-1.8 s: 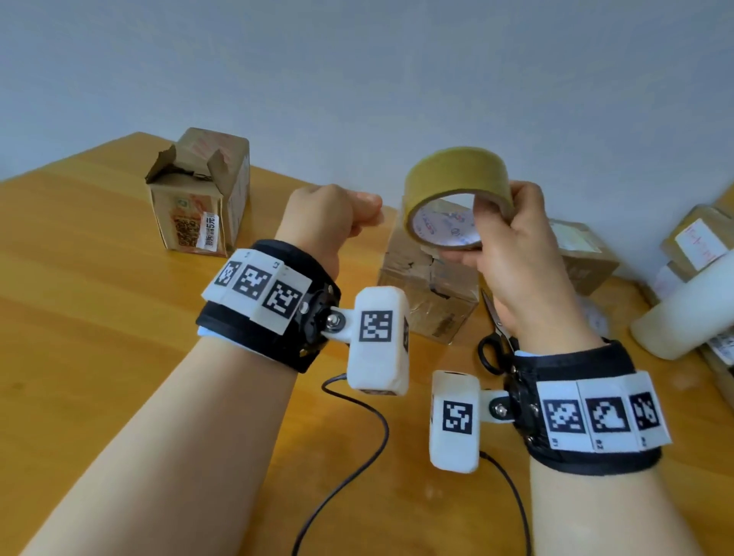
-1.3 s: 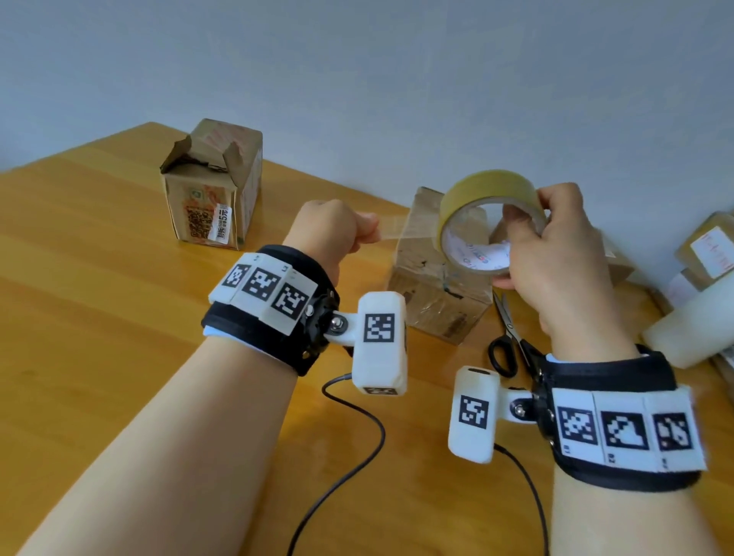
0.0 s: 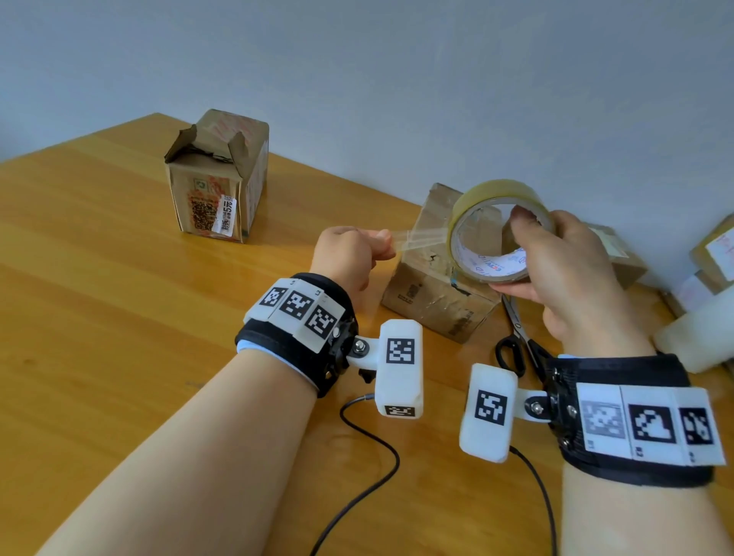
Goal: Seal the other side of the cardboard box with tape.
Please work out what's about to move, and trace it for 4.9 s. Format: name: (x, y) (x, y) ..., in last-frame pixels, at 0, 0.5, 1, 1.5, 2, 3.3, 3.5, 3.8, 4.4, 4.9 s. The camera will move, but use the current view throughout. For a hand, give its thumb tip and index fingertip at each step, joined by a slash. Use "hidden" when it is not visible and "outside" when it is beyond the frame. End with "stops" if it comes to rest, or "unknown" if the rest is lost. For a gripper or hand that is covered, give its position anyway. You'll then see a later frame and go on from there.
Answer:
roll of clear yellowish tape: (500, 233) (495, 234) (497, 234) (497, 232) (505, 234) (514, 242) (504, 239) (487, 214) (487, 218) (478, 207)
long brown taped cardboard box: (442, 269) (442, 269) (442, 269) (442, 269) (461, 277) (467, 280) (468, 278) (458, 261) (453, 257) (429, 236)
left hand: (384, 235)/(388, 241) (396, 235)/(393, 249) (395, 243)/(385, 251) (430, 243)/(426, 214) (441, 264)/(439, 211) (421, 261)/(462, 237) (415, 271)/(465, 255) (398, 260)/(441, 246) (399, 255)/(413, 252) (417, 259)/(437, 234)
right hand: (513, 206)/(511, 213) (508, 209)/(507, 218) (513, 208)/(509, 222) (514, 209)/(514, 223) (510, 213)/(529, 224) (516, 244)/(532, 230) (505, 237)/(530, 225) (501, 248)/(530, 230) (500, 294)/(495, 277) (516, 348)/(528, 349)

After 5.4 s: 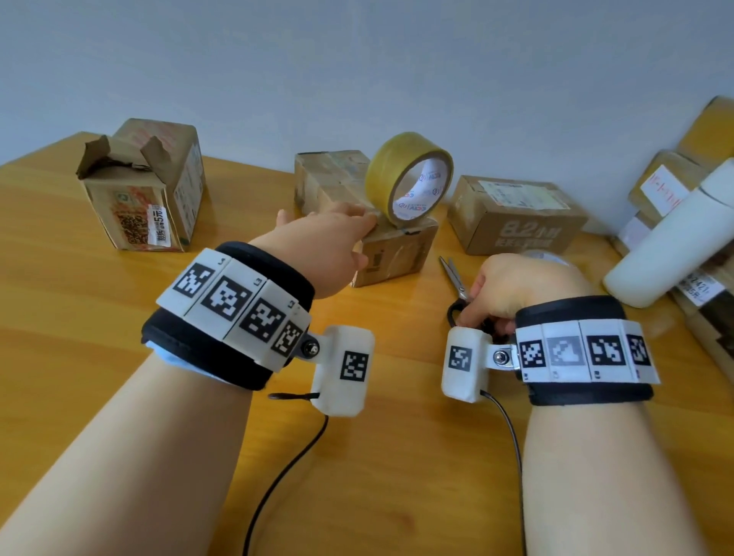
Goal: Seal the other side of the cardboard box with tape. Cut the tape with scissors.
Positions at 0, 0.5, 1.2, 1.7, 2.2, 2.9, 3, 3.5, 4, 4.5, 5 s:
roll of clear yellowish tape: (408, 179) (402, 188) (411, 211) (427, 197) (431, 195) (417, 187) (416, 185) (416, 185) (411, 182) (395, 158) (394, 156)
long brown taped cardboard box: (365, 214) (333, 231) (336, 254) (340, 260) (331, 258) stops
black-handled scissors: (463, 295) (445, 214) (454, 173) (488, 154) (496, 165) (523, 268) (526, 272) (483, 269) (475, 267) (518, 256) (478, 288)
left hand: (361, 251)/(379, 218) (358, 214)/(361, 186) (405, 260)/(418, 238) (418, 272)/(420, 220) (409, 243)/(420, 241) (395, 236)/(408, 238) (393, 237)/(407, 235) (392, 234)/(415, 227) (392, 233)/(411, 227) (387, 216)/(399, 207) (392, 213)/(401, 202)
right hand: (452, 324)/(475, 312) (451, 228)/(449, 200) (443, 192)/(473, 170) (459, 180)/(498, 155) (479, 191)/(506, 162) (514, 326)/(503, 271) (538, 331)/(506, 275) (478, 312)/(475, 267) (474, 302)/(471, 266) (500, 294)/(514, 255) (479, 303)/(474, 288)

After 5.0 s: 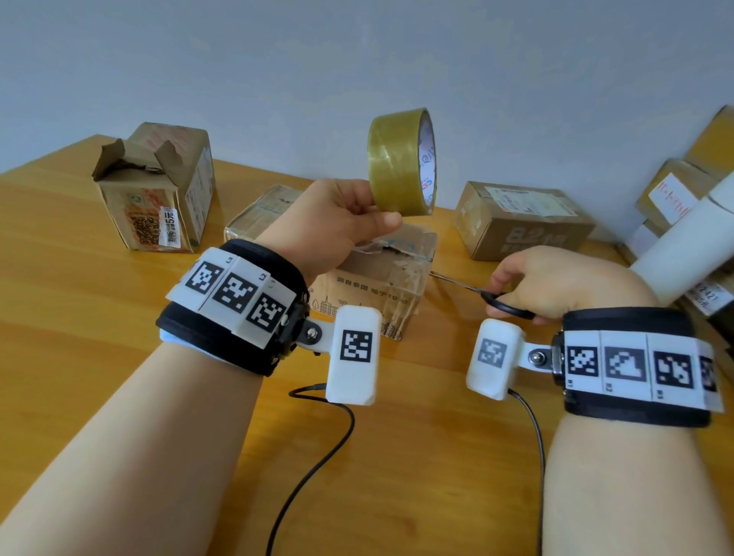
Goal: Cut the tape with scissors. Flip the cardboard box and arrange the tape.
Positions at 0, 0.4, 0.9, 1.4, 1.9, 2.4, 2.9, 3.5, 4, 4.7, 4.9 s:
roll of clear yellowish tape: (401, 162) (398, 130) (396, 122) (394, 130) (388, 127) (382, 123) (352, 105) (326, 106) (409, 160) (449, 185) (449, 188)
long brown taped cardboard box: (335, 261) (335, 261) (335, 261) (337, 262) (349, 265) (348, 270) (363, 272) (368, 258) (387, 265) stops
black-handled scissors: (484, 293) (458, 299) stops
left hand: (398, 218)/(408, 207) (399, 196)/(412, 187) (398, 189)/(409, 179) (396, 194)/(404, 187) (392, 188)/(400, 183) (390, 183)/(395, 178) (364, 164)/(369, 158) (344, 160)/(349, 154) (385, 212)/(402, 194) (385, 207)/(384, 166) (377, 204)/(378, 169)
right hand: (485, 309)/(479, 293) (438, 243)/(411, 225) (419, 188)/(432, 174) (415, 246)/(384, 242) (438, 227)/(416, 225) (414, 266)/(414, 261) (389, 264)/(388, 229) (395, 255)/(376, 225) (449, 165)/(433, 121) (478, 178)/(474, 136) (479, 176)/(468, 140)

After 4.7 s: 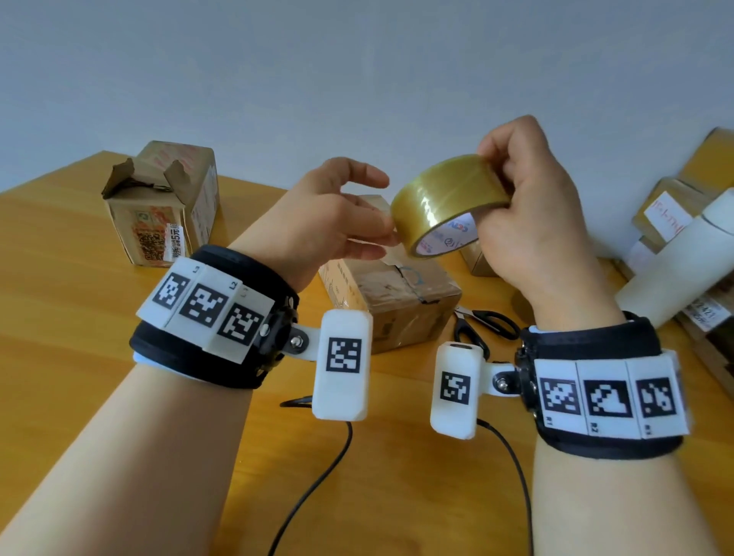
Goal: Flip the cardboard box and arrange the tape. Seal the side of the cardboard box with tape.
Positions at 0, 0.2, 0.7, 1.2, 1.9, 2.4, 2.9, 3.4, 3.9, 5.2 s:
roll of clear yellowish tape: (450, 205) (450, 208) (452, 206) (417, 220) (467, 285) (483, 274) (456, 266) (495, 339) (483, 343) (462, 357)
left hand: (388, 226)/(387, 186) (380, 223)/(380, 189) (399, 234)/(399, 228) (365, 209)/(367, 211) (368, 215)/(376, 220) (393, 196)/(393, 198) (374, 206)/(377, 211) (373, 207)/(365, 217) (366, 211)/(356, 214) (360, 226)/(347, 201)
right hand: (478, 198)/(474, 159) (479, 196)/(468, 162) (493, 200)/(478, 159) (381, 228)/(421, 178) (437, 201)/(456, 249) (468, 178)/(473, 201) (463, 186)/(463, 205) (459, 247)/(482, 278) (450, 261)/(469, 295) (432, 286)/(441, 303)

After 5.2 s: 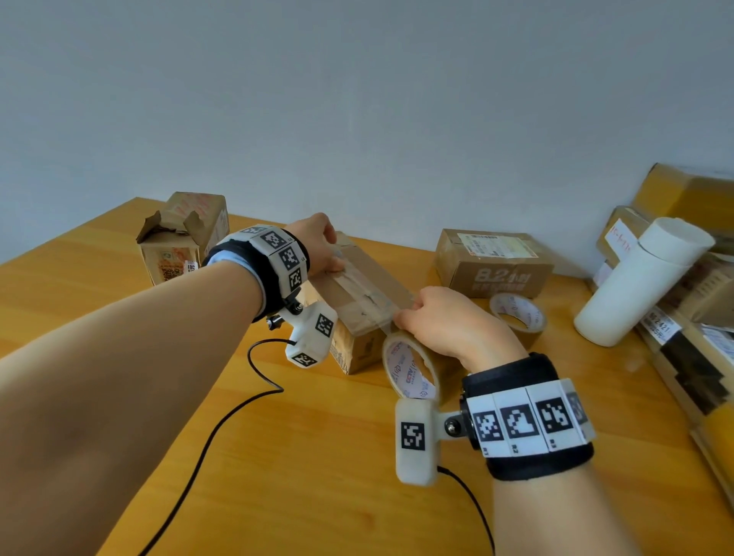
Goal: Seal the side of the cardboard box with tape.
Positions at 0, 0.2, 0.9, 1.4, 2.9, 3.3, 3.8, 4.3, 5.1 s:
roll of clear yellowish tape: (417, 367) (423, 369) (411, 367) (410, 366) (408, 294) (405, 177) (388, 163) (402, 183) (404, 252)
long brown taped cardboard box: (356, 302) (356, 302) (353, 300) (353, 303) (345, 292) (363, 284) (354, 270) (353, 271) (345, 272)
left hand: (341, 259)/(330, 238) (322, 246)/(331, 243) (399, 315)/(370, 266) (363, 352)/(384, 282) (372, 268)/(397, 242) (373, 215)/(382, 200) (379, 253)/(369, 190) (380, 232)/(369, 173) (367, 226)/(360, 167)
right hand: (393, 308)/(400, 322) (397, 311)/(406, 328) (392, 314)/(404, 329) (397, 313)/(400, 335) (382, 271)/(410, 208) (409, 114)/(418, 129) (406, 120)/(379, 159) (426, 122)/(395, 154) (419, 198)/(397, 224)

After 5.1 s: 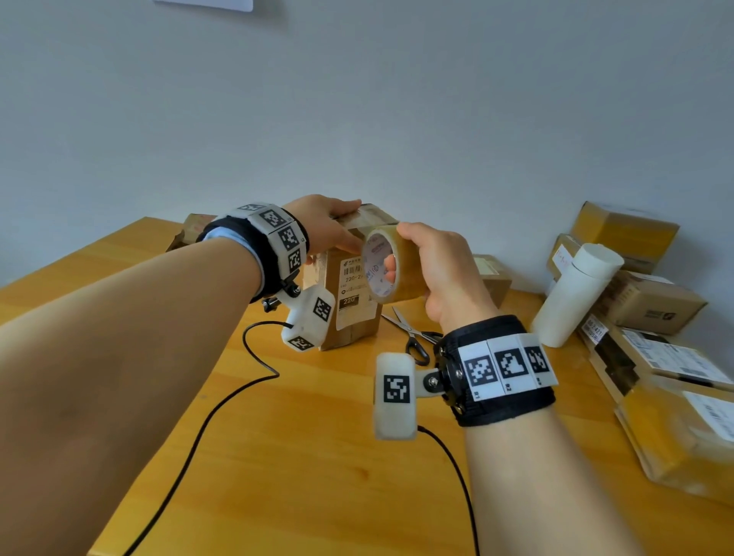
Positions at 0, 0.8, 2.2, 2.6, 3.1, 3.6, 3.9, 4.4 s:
roll of clear yellowish tape: (392, 264) (370, 318) (372, 276) (331, 278) (331, 282) (365, 298) (361, 300) (349, 283)
long brown taped cardboard box: (347, 279) (354, 273) (348, 295) (328, 318) (328, 330) (331, 330) (333, 333) (327, 317)
left hand: (363, 244)/(357, 200) (367, 244)/(362, 201) (335, 227)/(314, 249) (290, 248)/(304, 231) (311, 309)/(315, 286) (313, 305)/(317, 272) (315, 301)/(322, 289) (343, 336)/(325, 269)
right hand: (403, 225)/(387, 243) (368, 262)/(367, 298) (379, 235)/(359, 258) (339, 256)/(333, 274) (339, 264)/(334, 281) (364, 256)/(358, 282) (365, 250)/(362, 290) (355, 256)/(348, 281)

